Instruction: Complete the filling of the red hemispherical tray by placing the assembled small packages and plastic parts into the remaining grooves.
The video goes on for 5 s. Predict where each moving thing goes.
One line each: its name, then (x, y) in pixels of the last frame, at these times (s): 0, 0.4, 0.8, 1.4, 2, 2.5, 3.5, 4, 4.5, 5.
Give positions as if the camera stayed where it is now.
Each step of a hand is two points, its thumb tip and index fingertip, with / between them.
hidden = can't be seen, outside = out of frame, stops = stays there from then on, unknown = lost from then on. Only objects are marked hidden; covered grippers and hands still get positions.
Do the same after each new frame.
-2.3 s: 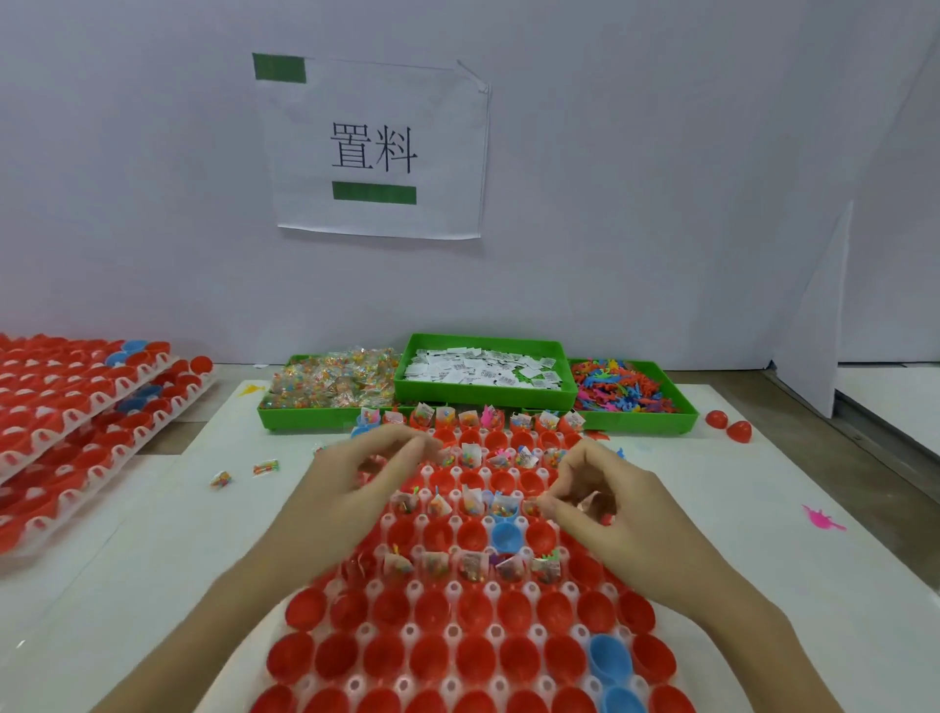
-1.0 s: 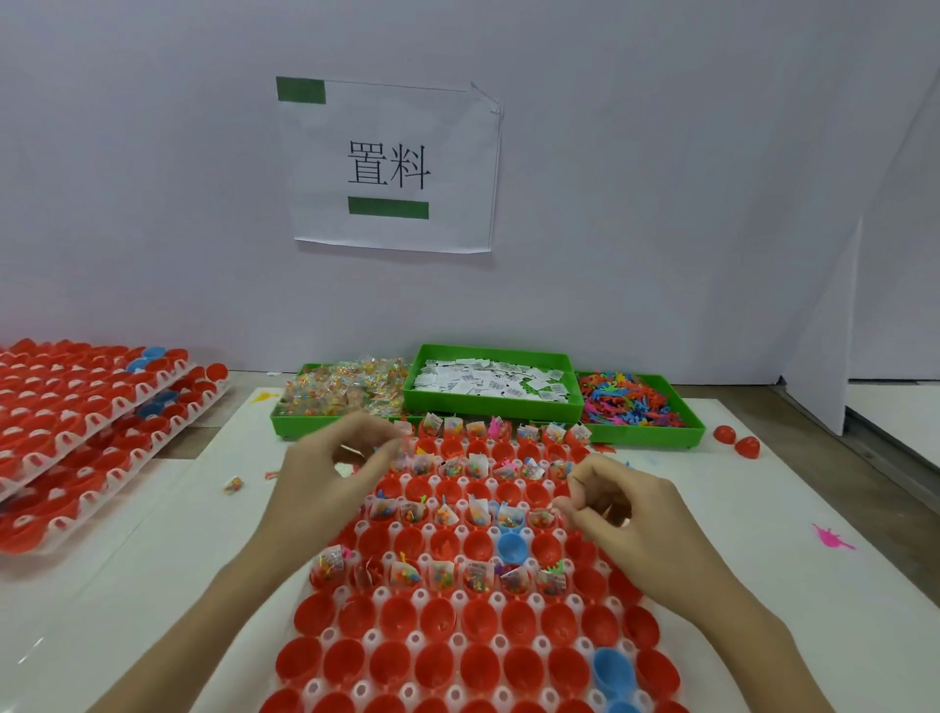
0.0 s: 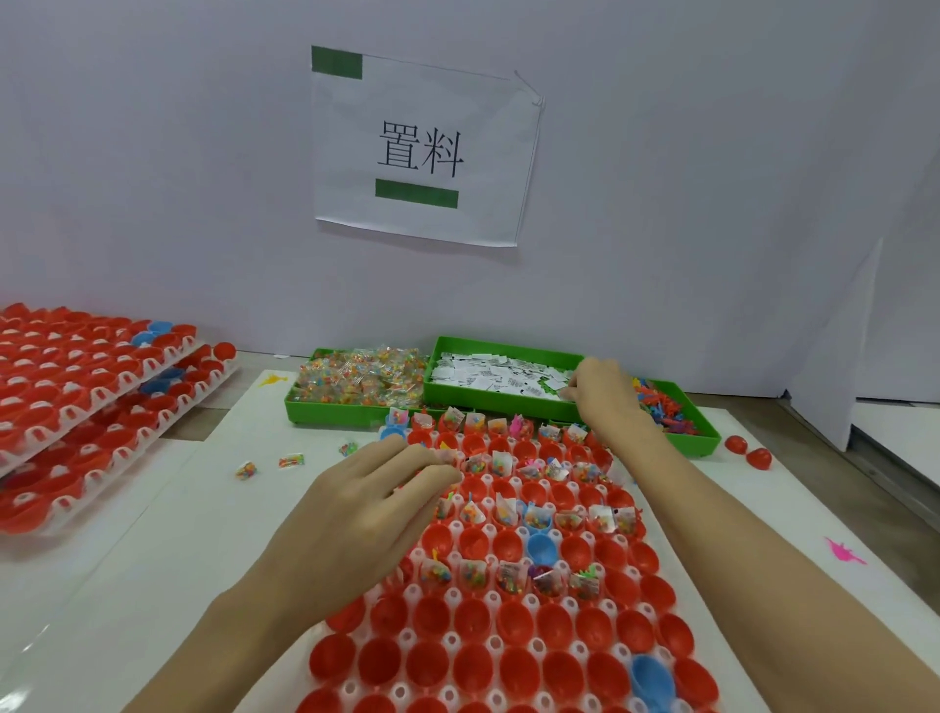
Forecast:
small clear candy packet: (455, 469) (458, 471) (462, 489) (503, 534) (487, 527) (482, 524) (485, 534) (480, 526) (483, 530) (506, 537)
white folded paper slip: hidden hidden (556, 393) (505, 538) (488, 515) hidden hidden hidden hidden (508, 514)
left hand: (443, 487)/(451, 475) (434, 490)/(446, 481) (455, 481)/(468, 483) (509, 546)/(504, 511) (489, 523)/(490, 509) (477, 520)/(473, 511) (480, 532)/(479, 527) (476, 523)/(471, 524) (474, 527)/(469, 524) (501, 528)/(500, 516)
right hand: (563, 390)/(588, 401) (568, 392)/(572, 392) (567, 388)/(568, 391) (508, 524)/(493, 525) (626, 423)/(610, 415) (628, 418)/(661, 416) (645, 401)/(645, 400) (632, 396)/(637, 395) (658, 407)/(650, 399) (567, 454)/(555, 442)

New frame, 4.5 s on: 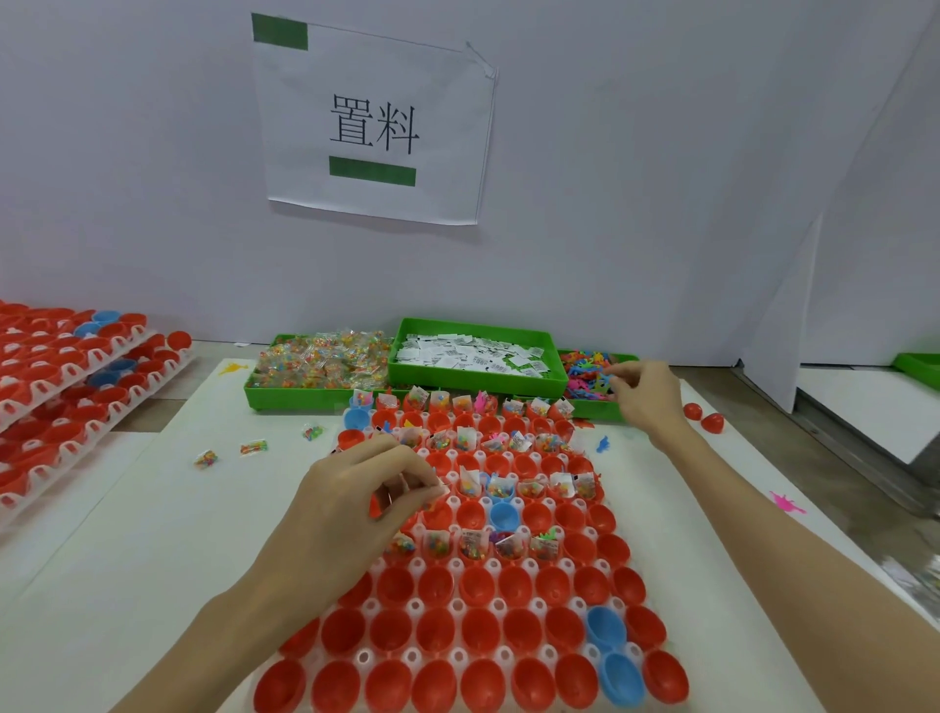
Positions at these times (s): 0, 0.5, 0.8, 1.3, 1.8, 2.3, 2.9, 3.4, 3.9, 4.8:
small clear candy packet: (438, 497) (458, 502) (466, 504) (499, 518) (582, 542) (574, 546) stops
white folded paper slip: hidden (463, 482) (469, 490) (488, 509) (580, 531) (570, 539) (575, 539) hidden hidden hidden
small blue plastic toy: hidden (517, 434) (459, 467) (497, 485) hidden hidden hidden hidden hidden (588, 540)
left hand: (434, 497)/(428, 495) (457, 495)/(456, 484) (463, 484)/(459, 474) (486, 487)/(489, 482) (599, 650)/(606, 630) (576, 670)/(595, 637) (583, 684)/(594, 632) (583, 683)/(590, 638) (578, 605)/(608, 556) (328, 375)/(336, 378)
right hand: (616, 379)/(609, 371) (524, 424)/(512, 413) (481, 470)/(457, 456) (500, 505)/(485, 479) (575, 530)/(570, 520) (574, 546)/(568, 529) (569, 544)/(599, 533) (576, 545)/(573, 541) (573, 485)/(571, 513) (556, 448)/(565, 495)

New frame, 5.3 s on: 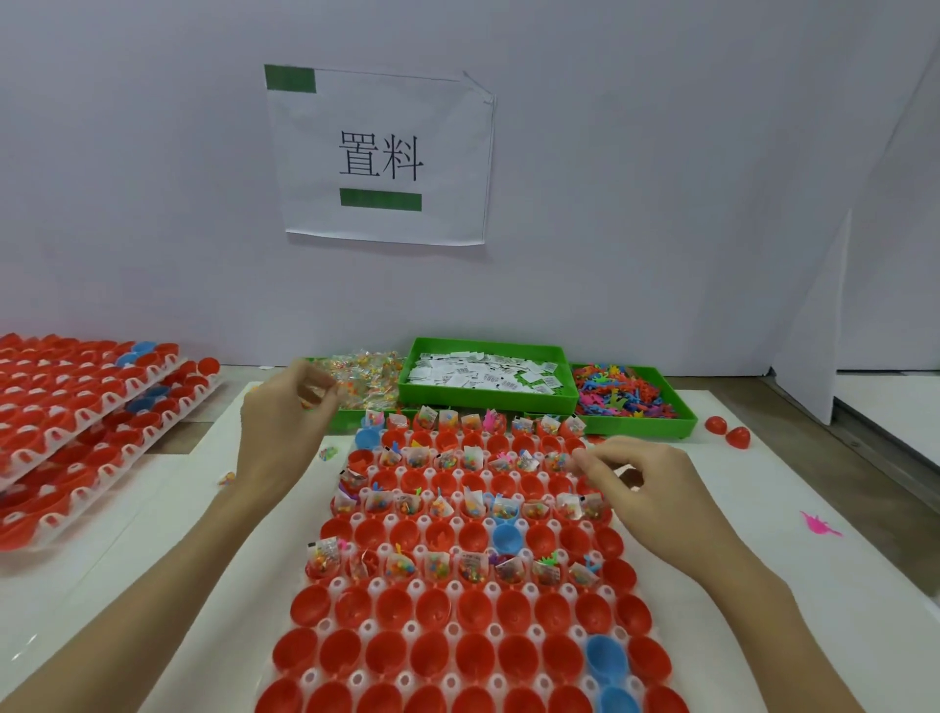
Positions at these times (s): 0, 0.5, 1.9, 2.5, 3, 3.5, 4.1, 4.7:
small clear candy packet: (341, 391) (352, 377) (411, 464) (410, 474) (428, 483) (453, 502) (432, 490) (419, 475)
white folded paper slip: hidden hidden hidden (538, 376) (515, 404) (468, 477) hidden hidden
left hand: (335, 388)/(331, 386) (356, 375)/(341, 375) (399, 474)/(409, 461) (404, 479)/(409, 466) (412, 478)/(418, 468) (440, 501)/(450, 484) (420, 494)/(427, 478) (409, 475)/(420, 466)
right hand: (576, 454)/(563, 469) (573, 487)/(585, 487) (532, 381)/(541, 394) (537, 371)/(535, 375) (522, 393)/(520, 389) (478, 464)/(476, 458) (528, 369)/(537, 378) (519, 383)/(503, 383)

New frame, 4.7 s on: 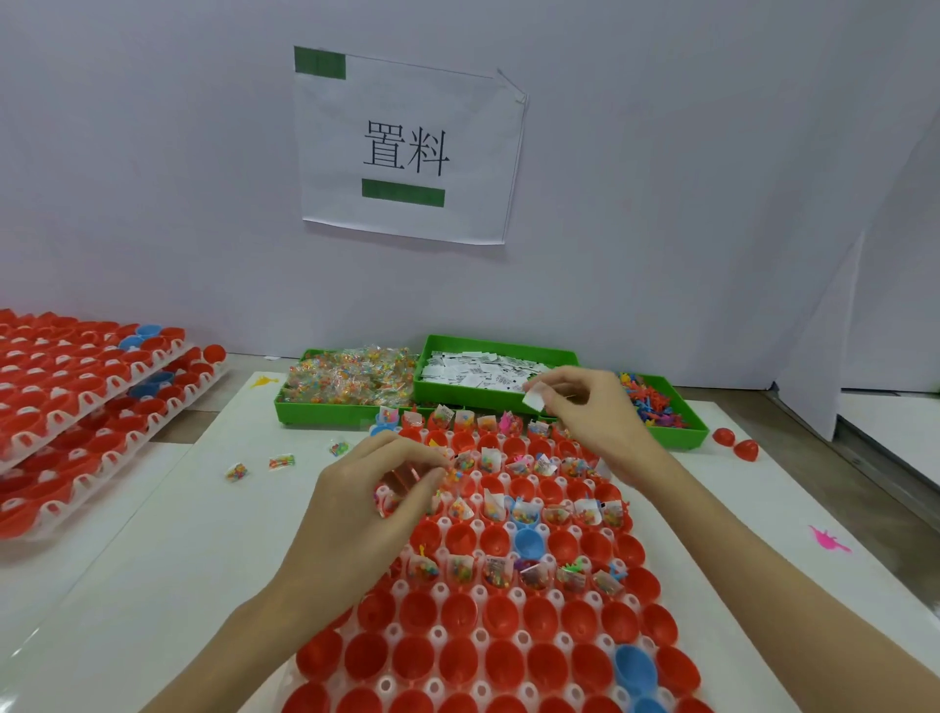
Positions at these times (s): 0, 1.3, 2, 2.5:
small clear candy packet: (449, 476) (471, 503) (462, 502) (462, 500)
white folded paper slip: (535, 398) (473, 496) (463, 494) (465, 492)
left hand: (438, 476)/(451, 467) (465, 503)/(467, 487) (458, 497)/(460, 481) (456, 495)/(457, 477)
right hand: (542, 386)/(526, 386) (546, 424)/(534, 421) (602, 410)/(617, 411) (594, 394)/(596, 390)

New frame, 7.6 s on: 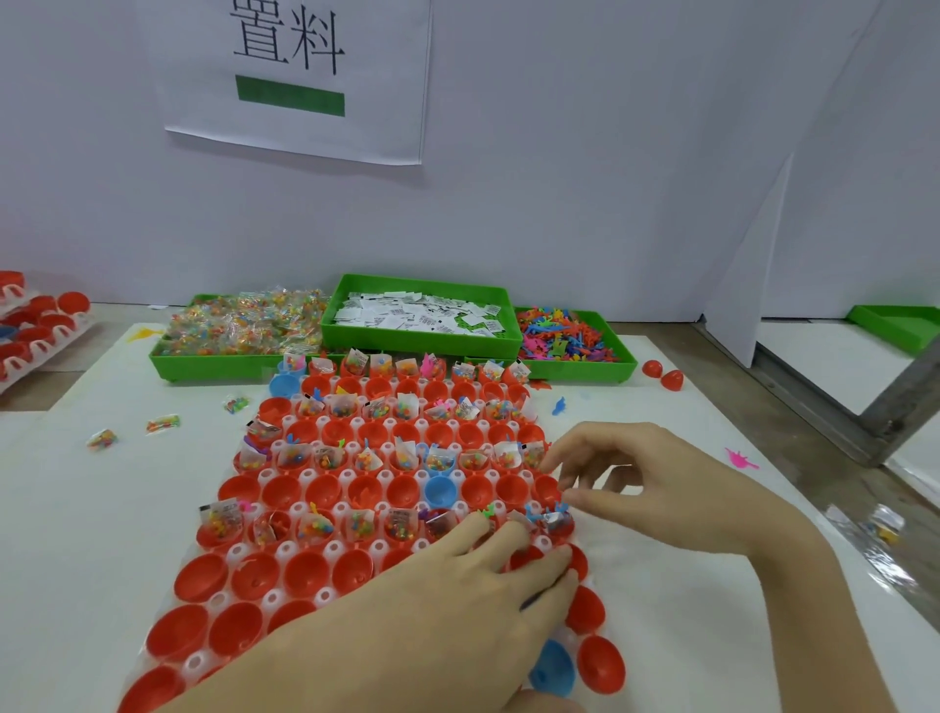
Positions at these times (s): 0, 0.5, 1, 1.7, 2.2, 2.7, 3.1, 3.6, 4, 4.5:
small clear candy packet: hidden hidden hidden hidden (231, 328) (259, 344) (309, 444) (297, 454) (313, 456) (303, 454)
right hand: (564, 488)/(544, 467) (551, 521)/(550, 514) (540, 419)/(538, 459) (525, 435)/(535, 435) (527, 434)/(538, 433) (532, 432)/(541, 431) (530, 383)/(526, 370) (463, 324)/(479, 329) (478, 322)/(484, 323) (480, 292)/(482, 295)

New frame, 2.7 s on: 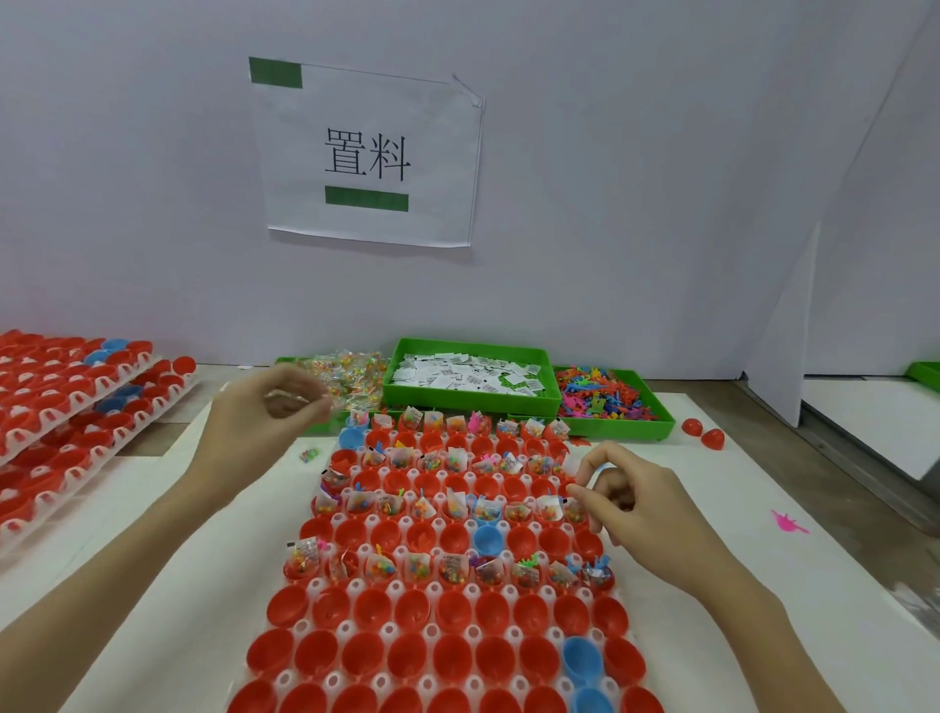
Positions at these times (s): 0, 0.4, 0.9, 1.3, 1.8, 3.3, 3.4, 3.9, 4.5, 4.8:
small clear candy packet: (336, 404) (380, 492) (372, 500) (384, 502) (376, 500) (393, 520) (390, 517) (381, 507) (376, 498) (373, 498)
white folded paper slip: hidden hidden hidden (524, 386) (522, 371) (399, 513) (396, 511) (386, 500) (379, 490) (376, 492)
small pink plastic toy: hidden hidden hidden hidden hidden hidden hidden (578, 386) (391, 477) (384, 472)
left hand: (331, 407)/(325, 395) (377, 494)/(370, 479) (367, 496)/(360, 475) (377, 509)/(367, 492) (368, 498)/(373, 464) (380, 517)/(393, 503) (379, 514)/(391, 501) (370, 503)/(380, 492) (371, 499)/(376, 455) (371, 504)/(378, 450)
right hand: (572, 487)/(580, 486) (569, 441)/(565, 430) (506, 384)/(521, 388) (520, 382)/(525, 383) (522, 357)/(523, 359) (587, 395)/(579, 393) (571, 398)/(573, 394) (574, 385)/(578, 383) (392, 494)/(389, 482) (383, 498)/(379, 486)

